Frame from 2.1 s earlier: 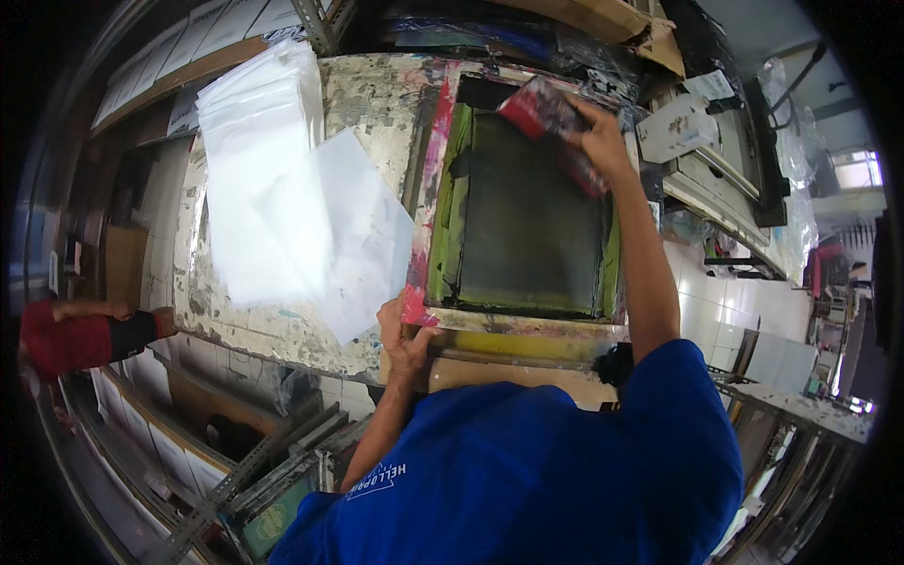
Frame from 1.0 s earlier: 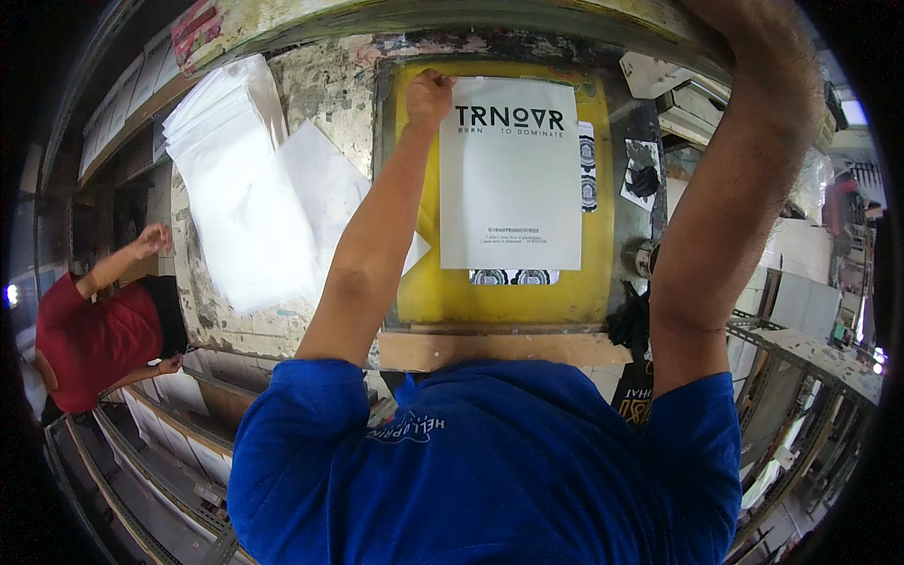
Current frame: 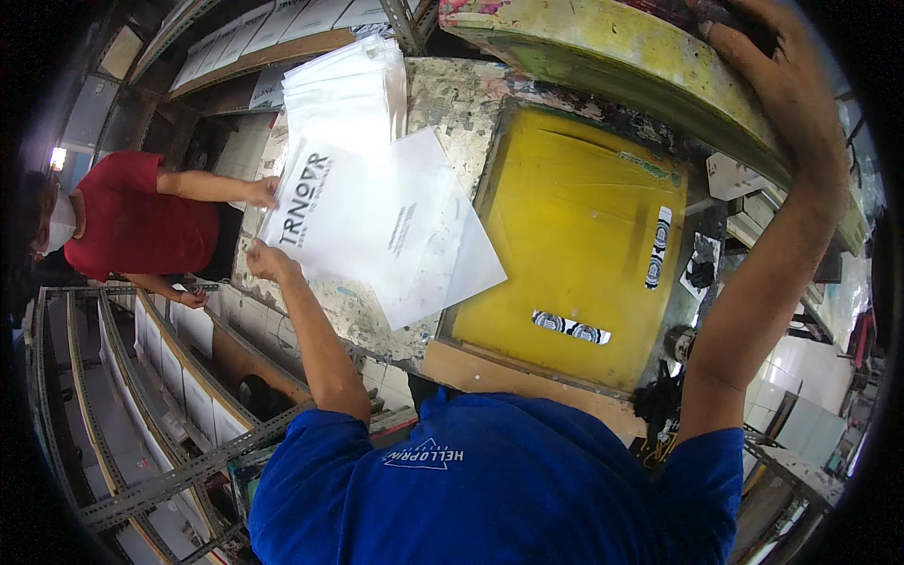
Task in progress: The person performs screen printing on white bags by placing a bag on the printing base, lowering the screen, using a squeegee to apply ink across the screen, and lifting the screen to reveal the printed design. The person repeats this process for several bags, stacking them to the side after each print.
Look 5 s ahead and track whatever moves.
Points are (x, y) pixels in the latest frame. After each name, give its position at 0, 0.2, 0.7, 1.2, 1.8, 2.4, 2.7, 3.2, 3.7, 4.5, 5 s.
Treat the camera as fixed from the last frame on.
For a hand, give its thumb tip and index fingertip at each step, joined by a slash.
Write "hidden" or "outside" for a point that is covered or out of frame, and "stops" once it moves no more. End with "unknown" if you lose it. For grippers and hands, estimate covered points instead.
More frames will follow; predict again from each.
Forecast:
red ink-stained squeegee: (699, 14) (703, 20) hidden hidden hidden (583, 309) (598, 251) (614, 128) (627, 125) hidden hidden
paint-stained printing screen frame: (643, 71) (649, 76) (653, 89) (659, 94) (642, 111) (594, 222) (587, 219) (587, 219) (591, 222) (611, 124) (632, 84)
white plastic bag: (367, 223) (323, 242) (323, 242) (323, 242) (323, 242) hidden hidden hidden hidden hidden hidden
white plastic bag: (445, 240) (445, 240) (567, 207) (598, 235) (605, 244) (605, 244) (605, 244) (605, 244) (605, 244) (605, 244) (591, 235)
left hand: (253, 238)/(252, 245) (351, 215)/(316, 211) (593, 272)/(597, 230) (613, 305)/(623, 260) (594, 272)/(576, 207) (492, 324)/(474, 280) (487, 327)/(471, 286) (492, 331)/(469, 291) (489, 333)/(467, 291) (491, 133)/(462, 109) (565, 134)/(558, 136)
right hand: (710, 56)/outside (720, 37)/outside (705, 32)/outside (725, 39)/outside (705, 76)/(689, 15) (570, 316)/(562, 273) (591, 261)/(585, 215) (612, 138)/(605, 100) (629, 123)/(628, 89) (705, 134)/(686, 67) (718, 13)/outside

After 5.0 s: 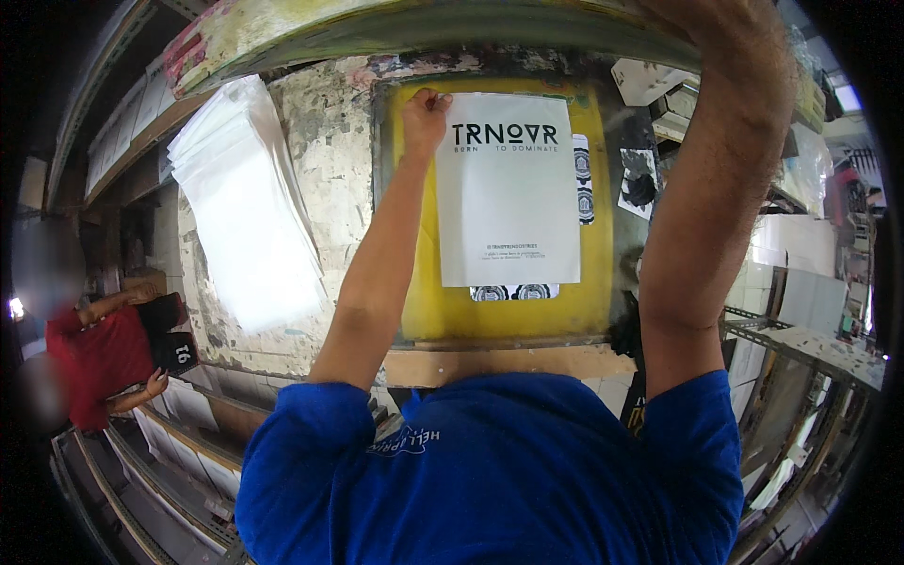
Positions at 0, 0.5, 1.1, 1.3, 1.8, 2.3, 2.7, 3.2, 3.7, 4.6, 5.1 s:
red ink-stained squeegee: hidden hidden outside outside outside outside outside hidden hidden (489, 68) (519, 272)
paint-stained printing screen frame: (487, 21) (495, 11) (503, 1) (519, 11) (501, 2) (496, 4) outside (493, 8) (508, 20) (487, 93) (502, 174)
white plastic bag: (510, 188) (438, 185) (294, 305) (290, 327) (290, 327) (290, 327) (290, 327) hidden hidden hidden hidden
white plastic bag: hidden hidden hidden hidden (275, 226) (285, 233) (292, 230) (434, 198) (508, 183) (493, 226) (493, 226)
left hand: (446, 97)/(441, 102) (312, 184)/(312, 185) (216, 366)/(216, 376) (207, 278)/(188, 289) (249, 213)/(220, 235) (348, 254)/(336, 248) (356, 231)/(354, 226) (500, 240)/(493, 202) (546, 261)/(559, 218) (441, 251)/(349, 182) (436, 313)/(402, 280)

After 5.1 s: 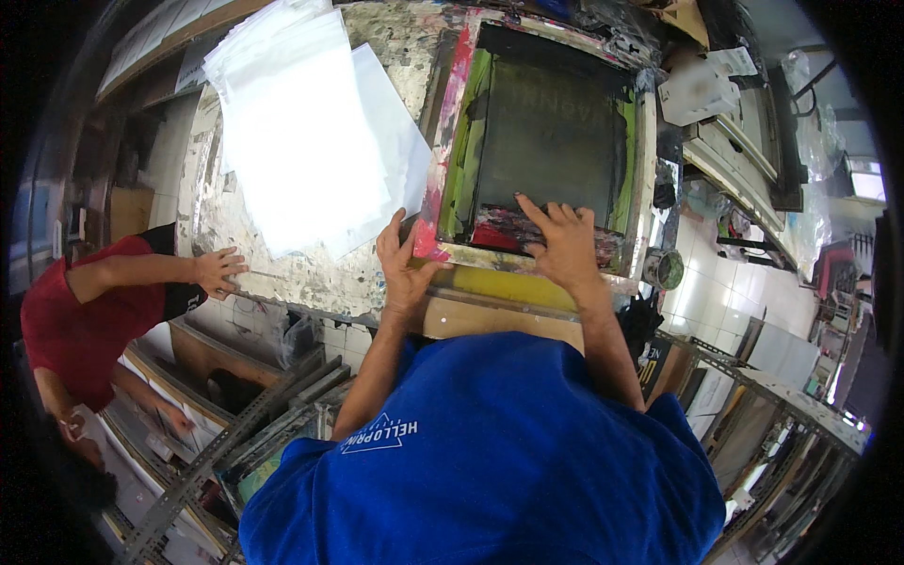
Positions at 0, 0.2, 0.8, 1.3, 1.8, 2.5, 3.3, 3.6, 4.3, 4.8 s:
red ink-stained squeegee: (545, 236) (544, 204) (556, 48) (572, 81) (628, 87) hidden hidden hidden hidden hidden
paint-stained printing screen frame: (547, 144) (542, 142) (542, 142) (542, 151) (567, 105) (597, 15) (604, 6) (627, 11) (621, 10) (616, 8)
white plastic bag: (561, 169) (561, 169) (561, 169) (561, 169) (561, 169) (543, 165) (548, 160) (570, 151) (293, 189) (178, 324)
white plastic bag: (381, 155) (381, 155) (381, 155) (381, 155) (381, 155) (381, 155) (381, 155) (381, 155) (381, 155) (437, 139)
left hand: (449, 263)/(425, 221) (448, 265)/(423, 226) (447, 272)/(421, 234) (448, 270)/(415, 231) (411, 122)/(340, 91) (511, 75)/(503, 71) (491, 74)/(489, 70) (480, 61)/(476, 61) (200, 234)/(196, 240) (469, 181)/(461, 146)
right hand: (533, 242)/(521, 196) (537, 216)/(525, 169) (556, 49)/(545, 20) (578, 87)/(576, 45) (642, 131)/(630, 45) outside stops

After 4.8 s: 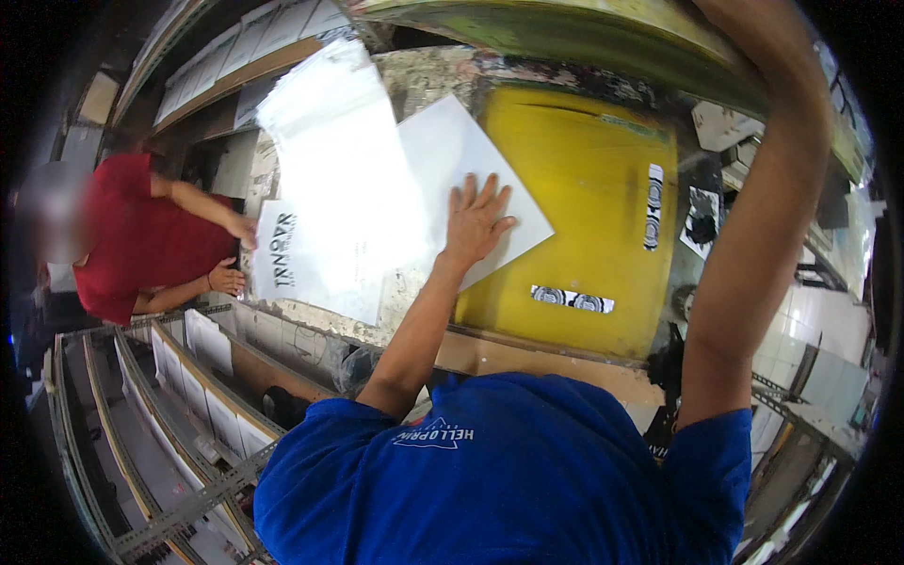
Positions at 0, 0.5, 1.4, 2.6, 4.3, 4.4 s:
red ink-stained squeegee: hidden hidden hidden (596, 147) (654, 8) (656, 8)
paint-stained printing screen frame: (621, 42) (642, 63) (612, 81) (580, 192) (617, 63) (623, 62)
white plastic bag: (466, 195) (589, 196) (581, 206) hidden (583, 203) (585, 203)
left hand: (513, 224)/(504, 190) (613, 267)/(630, 232) (596, 236)/(583, 182) (490, 311)/(468, 272) (524, 107)/(509, 93) (528, 109)/(514, 95)
right hand: outside outside outside (590, 156)/(576, 112) (655, 42)/outside (655, 40)/outside

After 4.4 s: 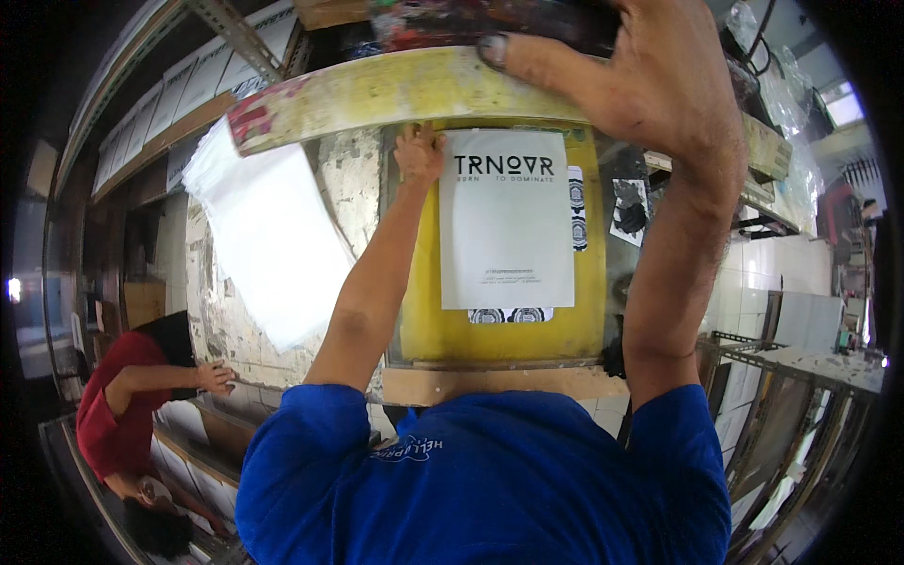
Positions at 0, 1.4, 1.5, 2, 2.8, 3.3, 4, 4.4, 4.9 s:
red ink-stained squeegee: (516, 21) outside outside outside (568, 11) hidden hidden hidden (529, 257)
paint-stained printing screen frame: (501, 82) (486, 41) (498, 45) (488, 45) (497, 62) (502, 74) (503, 82) (498, 79) (498, 196)
white plastic bag: (506, 218) (248, 306) (252, 324) (252, 324) (252, 324) (252, 324) (252, 324) (252, 324) hidden
white plastic bag: hidden hidden hidden (291, 252) (414, 232) (501, 207) (504, 216) (503, 218) (480, 317)
left hand: (437, 135)/(422, 123) (207, 357)/(210, 361) (218, 326)/(211, 333) (338, 258)/(335, 258) (464, 262)/(450, 232) (545, 264)/(547, 225) (549, 272)/(552, 236) (549, 271)/(552, 234) (423, 306)/(355, 256)
right hand: (516, 58)/outside (563, 19)/outside (568, 21)/outside (558, 20)/outside (493, 41)/outside (502, 46)/outside (493, 47)/(498, 0) (500, 52)/(504, 9) (529, 262)/(506, 220)

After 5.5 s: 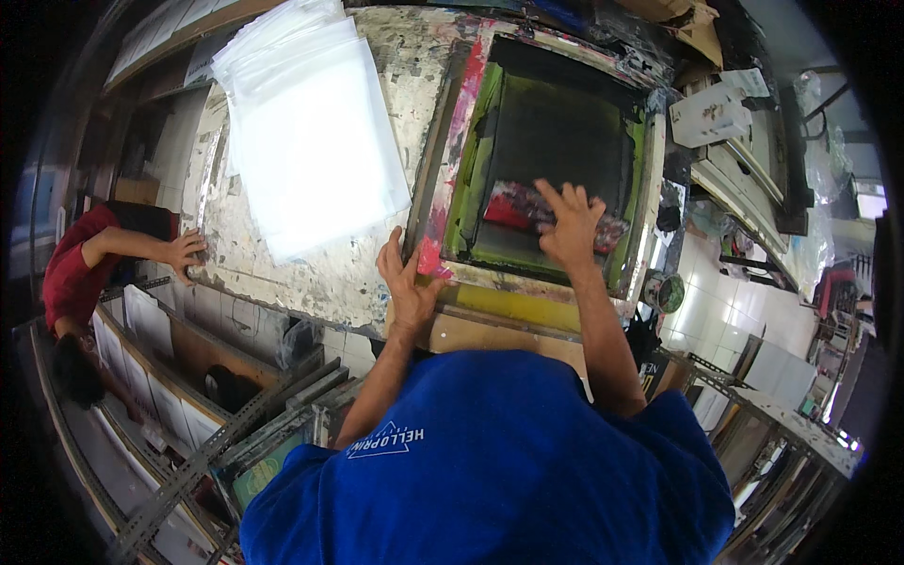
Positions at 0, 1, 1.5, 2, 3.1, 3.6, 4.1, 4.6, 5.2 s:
red ink-stained squeegee: (555, 218) (578, 75) (624, 203) hidden outside outside hidden hidden hidden
paint-stained printing screen frame: (554, 158) (547, 166) (576, 141) (590, 37) (614, 22) (619, 26) (616, 39) (609, 42) (617, 54)
white plastic bag: (544, 268) (544, 268) (544, 268) (551, 182) (291, 193) (275, 242) stops
white plastic bag: hidden hidden hidden hidden hidden (365, 139) (533, 159) (551, 177) (554, 180)
left hand: (452, 281)/(427, 242) (454, 287)/(422, 247) (454, 215)/(386, 168) (504, 87)/(494, 64) (200, 224)/(202, 224) (426, 206)/(418, 180) (568, 247)/(583, 230) (578, 274)/(597, 253) (517, 234)/(514, 194)
right hand: (547, 229)/(540, 182) (586, 80)/(581, 46) (629, 227)/(611, 152) (754, 15)/outside (724, 1)/outside (727, 11)/outside (730, 7)/outside (743, 14)/outside (732, 12)/outside

